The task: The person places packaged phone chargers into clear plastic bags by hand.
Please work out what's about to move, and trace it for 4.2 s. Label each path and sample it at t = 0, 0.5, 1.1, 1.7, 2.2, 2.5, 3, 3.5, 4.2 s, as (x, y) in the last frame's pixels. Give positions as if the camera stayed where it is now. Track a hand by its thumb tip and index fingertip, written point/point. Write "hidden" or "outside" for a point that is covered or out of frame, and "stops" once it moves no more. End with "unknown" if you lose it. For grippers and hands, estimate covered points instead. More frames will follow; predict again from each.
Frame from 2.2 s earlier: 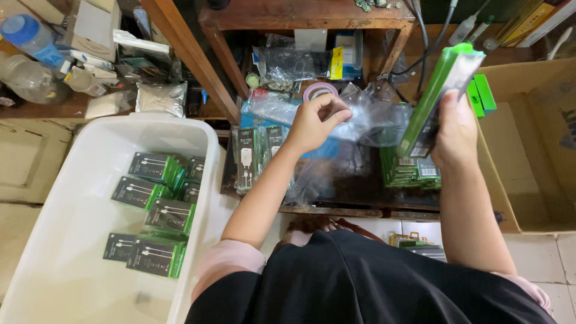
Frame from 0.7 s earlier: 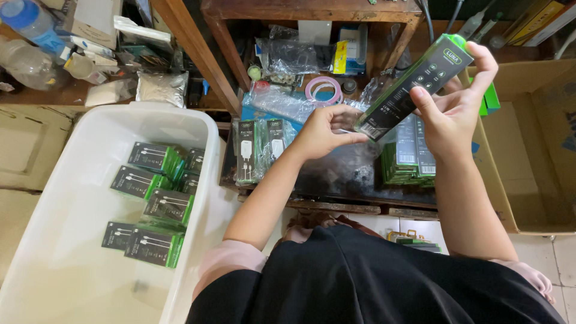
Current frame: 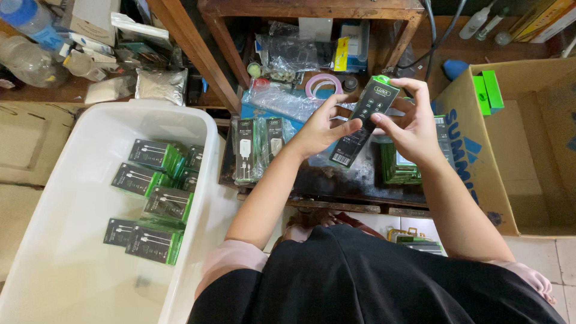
green and black charger box: (364, 122) (365, 116) (336, 145) (346, 143) (333, 153) (338, 161) (346, 149) (340, 143) (341, 149)
clear plastic bag: (340, 157) (343, 152) (326, 166) (341, 157) (330, 160) (341, 159) (350, 145) (351, 131) (353, 133)
left hand: (359, 125)/(355, 98) (354, 143)/(353, 131) (354, 123)/(353, 116) (347, 152)/(347, 138) (345, 149)/(349, 134) (348, 156)/(352, 138) (362, 159)/(326, 127) (352, 147)/(343, 129) (339, 119)/(334, 119)
right hand: (374, 118)/(394, 84) (385, 108)/(401, 80) (351, 135)/(356, 102) (361, 118)/(363, 102) (360, 124)/(370, 124) (353, 126)/(362, 121) (355, 111)/(368, 116) (355, 132)/(364, 86) (367, 124)/(386, 94)

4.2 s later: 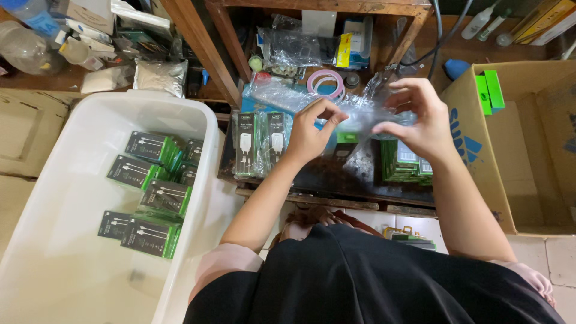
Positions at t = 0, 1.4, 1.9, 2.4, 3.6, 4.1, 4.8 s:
green and black charger box: (346, 145) (325, 145) (271, 144) stops
clear plastic bag: (356, 131) (327, 146) (273, 146) stops
green and black charger box: hidden (401, 132) (401, 132) (401, 132) (461, 125) (459, 133) (472, 98)
clear plastic bag: hidden (378, 105) (378, 105) (378, 105) (431, 91) (415, 116) (411, 101)
left hand: (345, 115)/(340, 115) (321, 144)/(313, 136) (265, 132)/(253, 127) (309, 132)/(302, 117) (460, 65)/(448, 68) (445, 94)/(425, 98) (363, 176)/(361, 138)
right hand: (373, 120)/(392, 90) (330, 150)/(329, 145) (273, 133)/(284, 146) (326, 145)/(337, 151) (470, 148)/(463, 127) (478, 165)/(441, 130) (479, 122)/(460, 100)

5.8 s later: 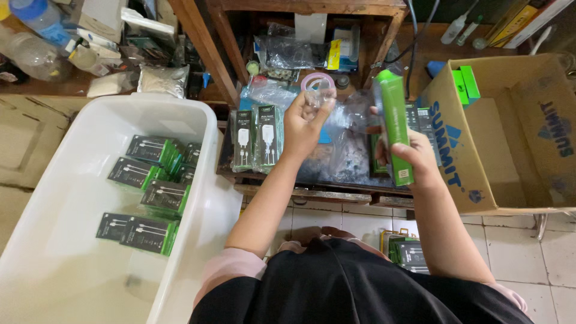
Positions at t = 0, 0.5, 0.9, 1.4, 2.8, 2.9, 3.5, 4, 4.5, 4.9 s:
green and black charger box: (394, 128) (402, 92) (441, 61) (463, 64) (438, 70) (433, 74) (431, 75) (416, 85) (383, 107) (377, 112)
clear plastic bag: (347, 126) (349, 130) (350, 125) (361, 124) (353, 146) (353, 146) (350, 147) (350, 145) (352, 147) (350, 140)
left hand: (331, 102)/(322, 107) (356, 105)/(344, 101) (355, 95)/(346, 74) (370, 90)/(366, 77) (385, 114)/(376, 95) (386, 117)/(377, 96) (380, 121)/(369, 96) (380, 123)/(372, 95) (376, 127)/(372, 106) (368, 132)/(360, 99)
right hand: (396, 145)/(380, 126) (414, 109)/(382, 96) (445, 68)/(431, 59) (449, 77)/(458, 57) (442, 73)/(508, 23) (436, 73)/(490, 25) (438, 72)/(481, 30) (418, 83)/(454, 39) (396, 95)/(410, 61) (394, 92)/(404, 68)

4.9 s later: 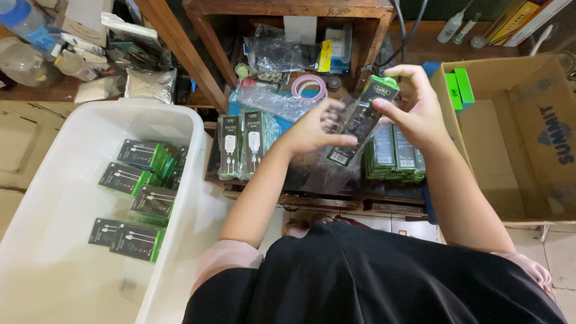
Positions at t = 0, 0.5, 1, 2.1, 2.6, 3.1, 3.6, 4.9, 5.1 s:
green and black charger box: (362, 121) (330, 141) (336, 135) (327, 139) (325, 143) (326, 145) (324, 151) (228, 149) (231, 149)
clear plastic bag: (337, 148) (332, 141) (341, 124) (337, 130) (332, 131) (328, 141) (324, 147) (228, 150) (231, 151)
left hand: (352, 143)/(344, 108) (350, 129)/(350, 117) (346, 134)/(326, 109) (337, 148)/(331, 124) (316, 114)/(316, 113) (323, 129)/(321, 130) (315, 131)/(309, 131) (215, 138)/(206, 132) (222, 138)/(210, 125)
right hand: (375, 104)/(386, 77) (360, 119)/(362, 118) (351, 112)/(353, 115) (349, 129)/(350, 120) (339, 157)/(335, 117) (341, 147)/(338, 134) (326, 150)/(324, 130) (234, 150)/(239, 146) (245, 145)/(248, 140)

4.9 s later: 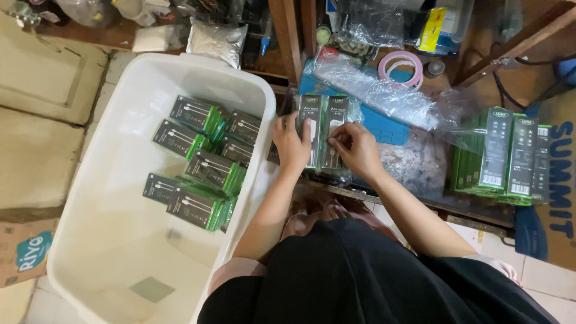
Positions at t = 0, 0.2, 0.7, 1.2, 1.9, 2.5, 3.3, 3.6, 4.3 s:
green and black charger box: (521, 156) (521, 156) (521, 156) (521, 156) (521, 156) (521, 156) (521, 156) (550, 148) outside
clear plastic bag: (461, 119) (461, 119) (473, 118) (536, 127) (560, 161) (510, 173) (575, 146) outside outside
left hand: (308, 122)/(297, 112) (316, 123)/(303, 106) (403, 141)/(403, 121) (479, 122)/(485, 123) (502, 141)/(497, 134) (479, 133)/(486, 131) (564, 137)/(553, 128) outside outside
right hand: (331, 141)/(337, 136) (345, 137)/(348, 131) (483, 121)/(485, 121) (547, 139)/(562, 137) outside (523, 167)/(545, 151) (571, 143)/(558, 143) (544, 169)/outside outside

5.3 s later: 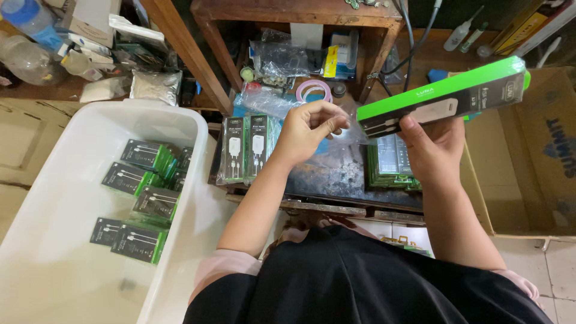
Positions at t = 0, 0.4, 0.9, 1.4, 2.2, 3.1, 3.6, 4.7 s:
green and black charger box: (441, 97) (421, 96) (388, 107) (365, 124) (339, 145) (329, 155) (326, 142) (326, 148)
clear plastic bag: (342, 144) (335, 162) (329, 171) (334, 167) (336, 159) (332, 153) (340, 130) (339, 137)
left hand: (343, 120)/(344, 117) (349, 137)/(353, 114) (354, 138)/(355, 123) (354, 143)/(355, 115) (346, 144)/(348, 132) (340, 163)/(343, 148) (338, 161)/(339, 144) (338, 152)/(335, 136)
right hand: (409, 120)/(433, 91) (390, 121)/(430, 85) (388, 111)/(442, 64) (375, 123)/(405, 77) (360, 121)/(359, 101) (351, 120)/(353, 117) (344, 116)/(347, 110) (330, 160)/(335, 121)

